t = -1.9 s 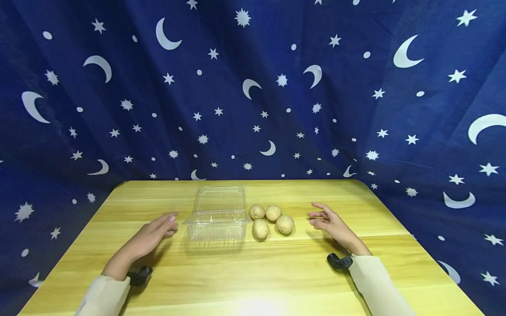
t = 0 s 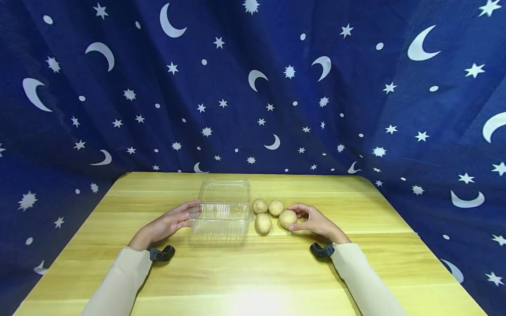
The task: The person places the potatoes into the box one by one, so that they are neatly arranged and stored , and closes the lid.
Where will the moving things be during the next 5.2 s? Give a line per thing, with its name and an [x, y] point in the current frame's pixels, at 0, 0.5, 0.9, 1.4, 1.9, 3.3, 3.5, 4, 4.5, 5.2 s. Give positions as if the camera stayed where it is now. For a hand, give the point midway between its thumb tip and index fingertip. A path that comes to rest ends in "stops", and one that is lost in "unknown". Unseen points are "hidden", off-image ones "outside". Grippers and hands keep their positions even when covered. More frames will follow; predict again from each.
round potato: [288, 219] [288, 218] [289, 219] [290, 219] [284, 223] [264, 225] [262, 225] [251, 223] [244, 222] [229, 224]
left hand: [197, 209] [198, 213] [199, 215] [200, 219] stops
right hand: [295, 221] [295, 221] [296, 221] [296, 221] [290, 225] [270, 228] [267, 227] [258, 226] [250, 224] [235, 225]

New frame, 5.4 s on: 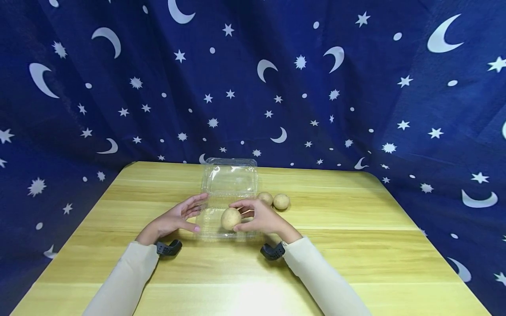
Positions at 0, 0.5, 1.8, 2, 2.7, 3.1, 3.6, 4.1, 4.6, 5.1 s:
round potato: [231, 219] [225, 220] [212, 226] stops
right hand: [236, 220] [230, 222] [217, 227] [217, 227] [221, 225] [227, 221] [236, 222] [251, 220] [263, 217] [271, 216]

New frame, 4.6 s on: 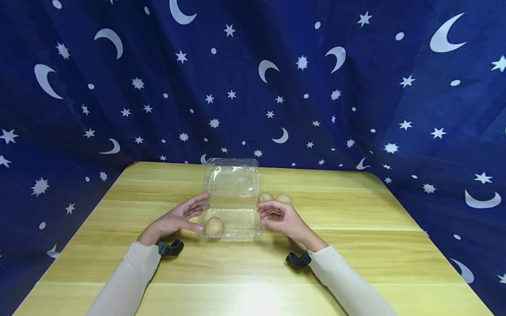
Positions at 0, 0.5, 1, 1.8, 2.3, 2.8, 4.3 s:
right hand: [265, 217] [272, 216] [278, 213] [278, 218] [274, 218] [273, 218] [273, 213]

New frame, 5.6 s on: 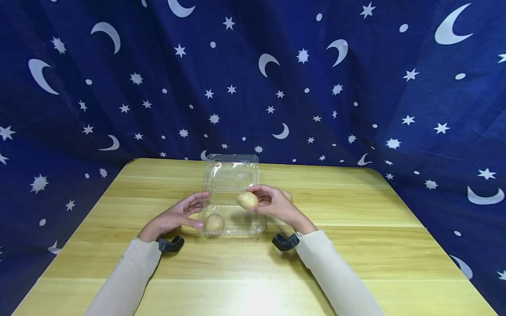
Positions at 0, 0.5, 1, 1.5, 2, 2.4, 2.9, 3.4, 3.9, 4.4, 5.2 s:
oval potato: [247, 200] [239, 199] [232, 201] [227, 203] [222, 204] [220, 206] stops
right hand: [254, 202] [245, 201] [237, 203] [232, 204] [227, 206] [225, 207] [223, 206] [225, 207] [224, 206] [228, 206] [244, 202]

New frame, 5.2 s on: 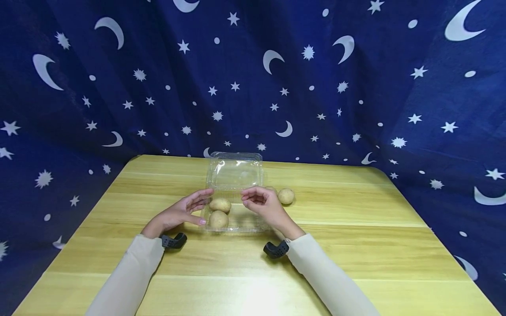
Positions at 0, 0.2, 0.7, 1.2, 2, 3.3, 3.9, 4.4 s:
right hand: [248, 200] [253, 200] [262, 203] [279, 195] [298, 189] [292, 196] [294, 192] [286, 193]

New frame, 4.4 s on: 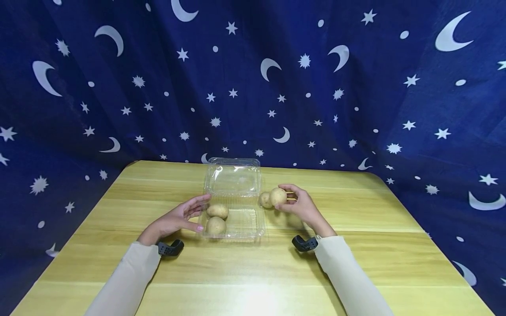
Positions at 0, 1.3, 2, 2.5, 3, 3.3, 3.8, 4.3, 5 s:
round potato: [278, 197] [258, 208] [249, 215] [245, 218] [241, 221] [240, 223] [237, 227] stops
right hand: [283, 198] [263, 211] [254, 217] [250, 220] [246, 223] [244, 224] [243, 228] [242, 227] [243, 220]

